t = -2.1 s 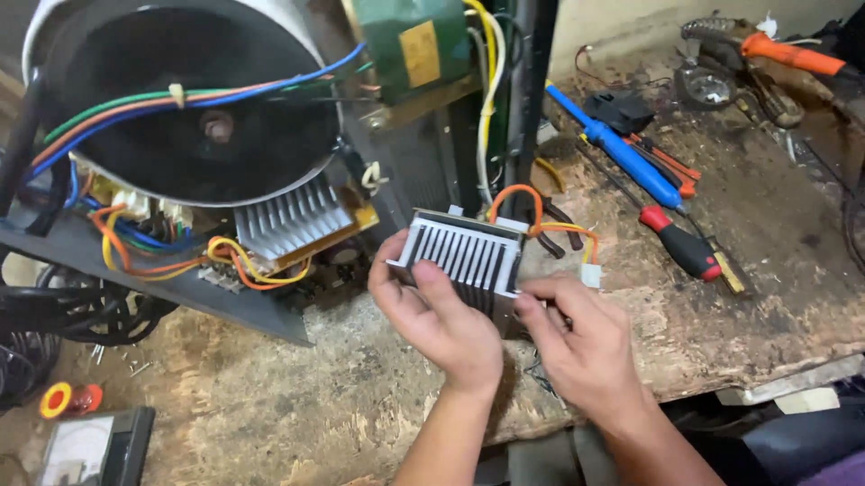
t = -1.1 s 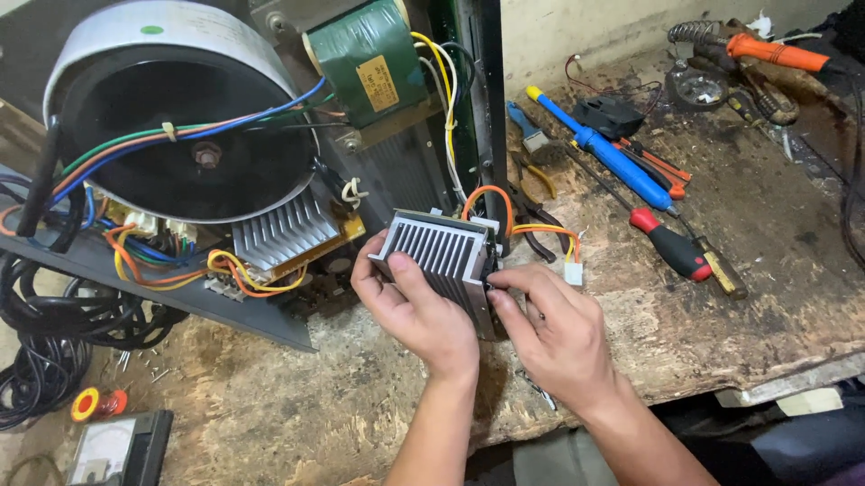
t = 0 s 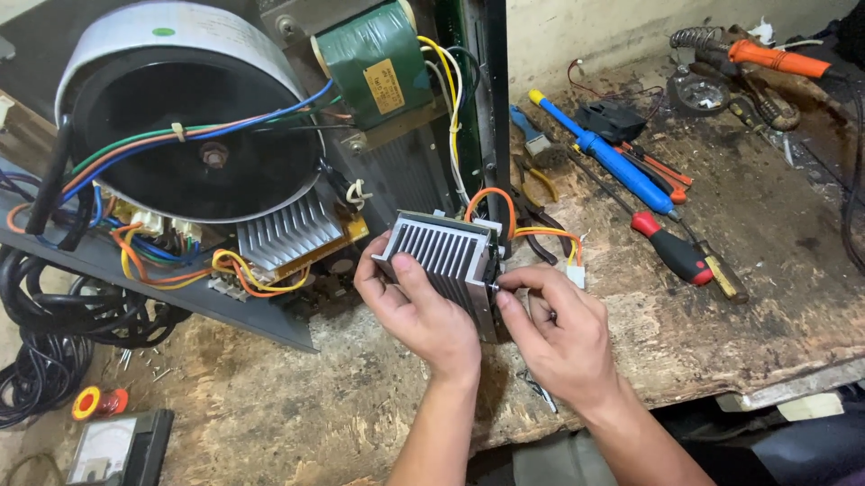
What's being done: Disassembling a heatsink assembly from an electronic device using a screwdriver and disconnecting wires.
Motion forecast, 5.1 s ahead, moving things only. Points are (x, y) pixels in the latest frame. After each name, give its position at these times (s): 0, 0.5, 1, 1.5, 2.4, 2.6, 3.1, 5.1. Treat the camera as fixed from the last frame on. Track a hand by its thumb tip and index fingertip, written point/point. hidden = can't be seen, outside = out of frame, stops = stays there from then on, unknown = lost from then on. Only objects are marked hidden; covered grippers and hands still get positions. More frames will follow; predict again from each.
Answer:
finned aluminium heatsink assembly with circuit board: (443, 261) (445, 260) (445, 260) (446, 259) (450, 256) (449, 255) (452, 255) (509, 237)
left hand: (396, 263)/(385, 246) (396, 264)/(385, 247) (396, 262)/(383, 247) (397, 263)/(383, 247) (403, 256)/(387, 246) (403, 256)/(387, 246) (397, 263)/(383, 246) (171, 377)/(167, 386)
right hand: (506, 297)/(503, 283) (504, 297)/(502, 288) (504, 295)/(502, 286) (503, 294)/(503, 285) (502, 290)/(496, 290) (499, 290)/(493, 287) (505, 298)/(504, 286) (603, 283)/(602, 285)

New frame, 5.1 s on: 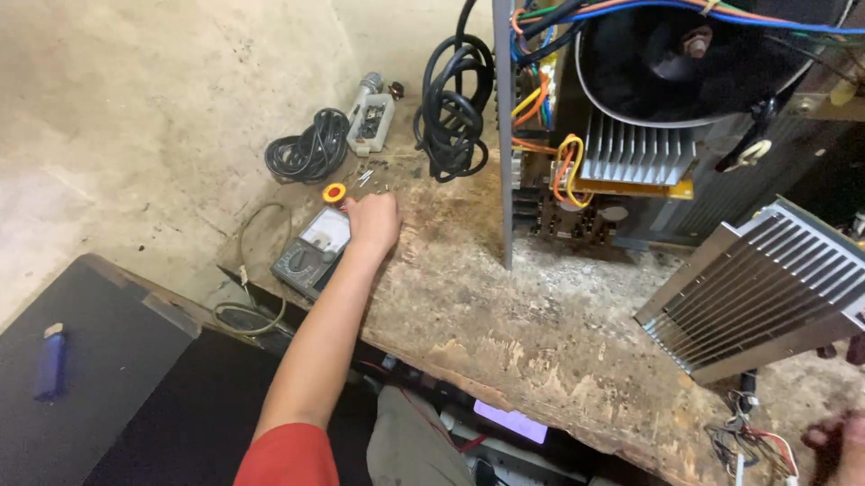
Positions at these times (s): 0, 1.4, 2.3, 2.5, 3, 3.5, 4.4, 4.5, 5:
finned aluminium heatsink assembly with circuit board: (757, 294) (663, 259) (685, 243) (684, 241) (679, 238) (652, 242) (661, 238) (649, 220) (645, 227)
left hand: (397, 212)/(390, 216) outside/(745, 213) (863, 313)/(726, 195) (854, 307)/(721, 189) (852, 302)/(722, 190) (854, 303)/(714, 199) (842, 302)/(697, 220) (829, 288)/(691, 212) (834, 327)/(698, 221)
right hand: (857, 417)/(850, 417) outside (830, 480)/(864, 451) (828, 475)/(848, 444) (862, 467)/(859, 428) outside outside/(827, 400) (854, 428)/(851, 386) outside

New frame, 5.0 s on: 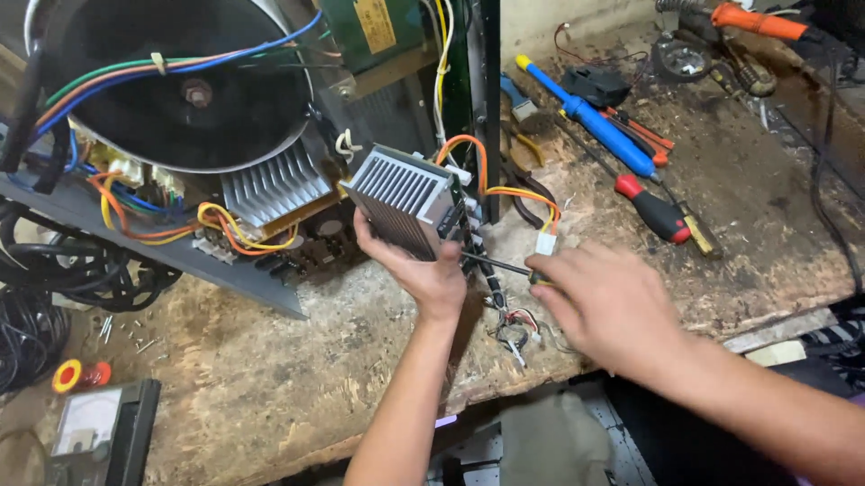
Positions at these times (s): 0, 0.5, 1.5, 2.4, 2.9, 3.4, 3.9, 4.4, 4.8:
yellow and black screwdriver: (538, 277) (534, 268) (594, 283) (567, 290) stops
left hand: (469, 237)/(363, 209) (434, 237)/(365, 212) (433, 245)/(363, 214) (433, 243)/(364, 214) (436, 245)/(364, 215) (437, 247)/(361, 216) (438, 243)/(363, 213) (433, 248)/(358, 214) (429, 250)/(353, 213)
right hand: (536, 290)/(530, 268) (540, 277)/(519, 258) (499, 265)/(502, 261) (482, 254)/(485, 271) (478, 265)/(488, 270) (469, 259)/(482, 265) (465, 261)/(476, 257) (467, 259)/(477, 261) (464, 252)/(462, 252)

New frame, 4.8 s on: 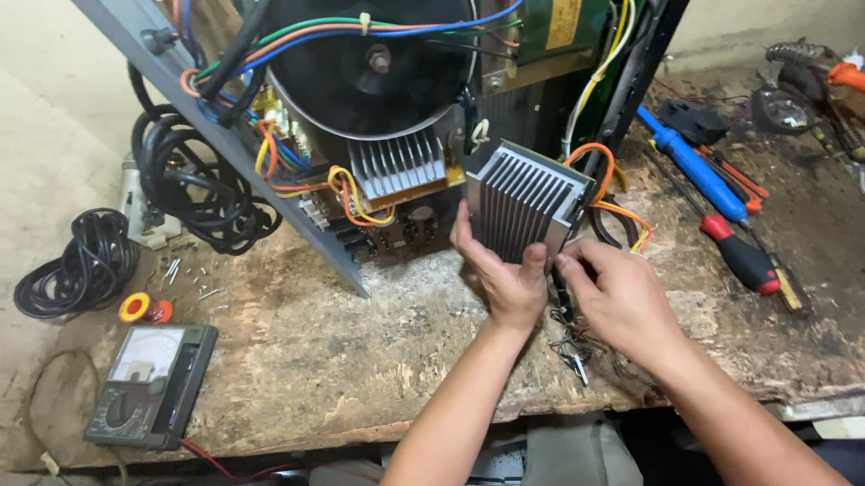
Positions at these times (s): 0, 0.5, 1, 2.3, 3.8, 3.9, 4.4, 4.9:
yellow and black screwdriver: (701, 317) (701, 317) (701, 317) (701, 317) (602, 284) (604, 287) (733, 335) (731, 329)
right hand: (565, 261)/(559, 260) (567, 261)/(563, 263) (564, 259)/(562, 265) (561, 263)/(561, 260) (605, 300)/(600, 293) (607, 298)/(602, 305) (606, 289)/(617, 289) (598, 282)/(602, 284)

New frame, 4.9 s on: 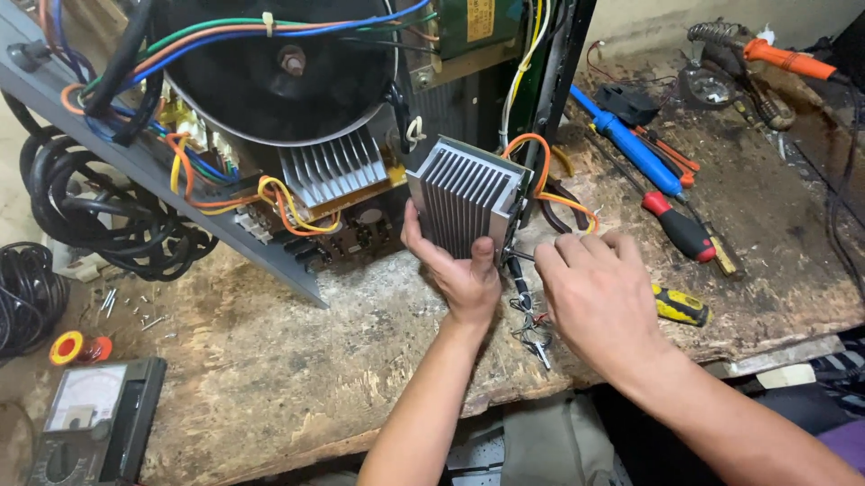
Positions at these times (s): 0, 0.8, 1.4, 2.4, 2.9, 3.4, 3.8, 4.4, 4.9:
yellow and black screwdriver: (668, 301) (655, 310) (655, 310) (631, 255) (622, 233) (598, 294) (595, 298) (592, 299) (586, 300)
right hand: (547, 268)/(551, 269) (532, 261)/(544, 275) (528, 257)/(540, 269) (516, 248)/(515, 253) (601, 229)/(583, 230) (600, 318)/(605, 291) (601, 317)/(603, 292) (600, 315)/(599, 292) (590, 315)/(590, 293)

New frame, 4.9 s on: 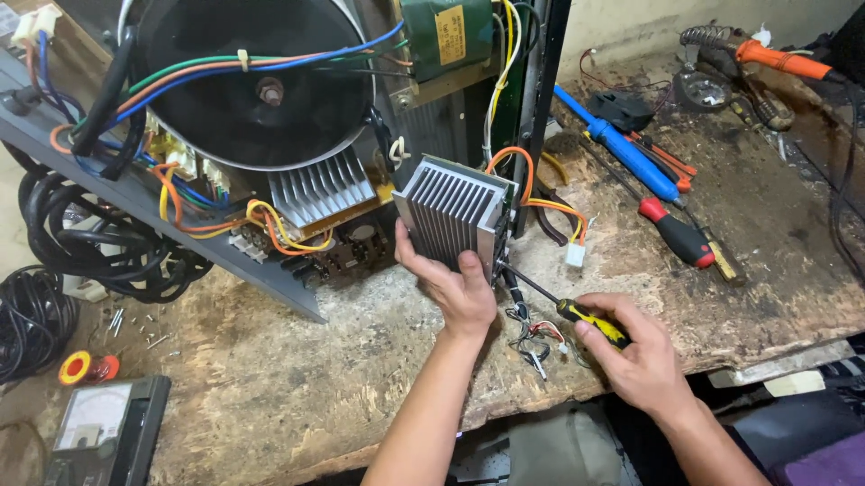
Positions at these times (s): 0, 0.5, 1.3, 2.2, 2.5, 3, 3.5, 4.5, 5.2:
yellow and black screwdriver: (576, 312) (583, 291) (555, 287) (527, 283) (640, 319) (635, 311) (635, 311) (635, 311) hidden
left hand: (465, 258)/(402, 230) (463, 260)/(397, 229) (474, 260)/(405, 226) (473, 259)/(402, 226) (473, 261)/(402, 226) (474, 260)/(401, 227) (483, 264)/(403, 228) stops
right hand: (581, 327)/(580, 304) (589, 303)/(600, 296) (562, 299)/(568, 289) (535, 285)/(523, 293) (539, 292)/(529, 275) (533, 281)/(529, 274) (528, 276)/(531, 284) (511, 277)/(523, 274) (506, 272)/(505, 253)

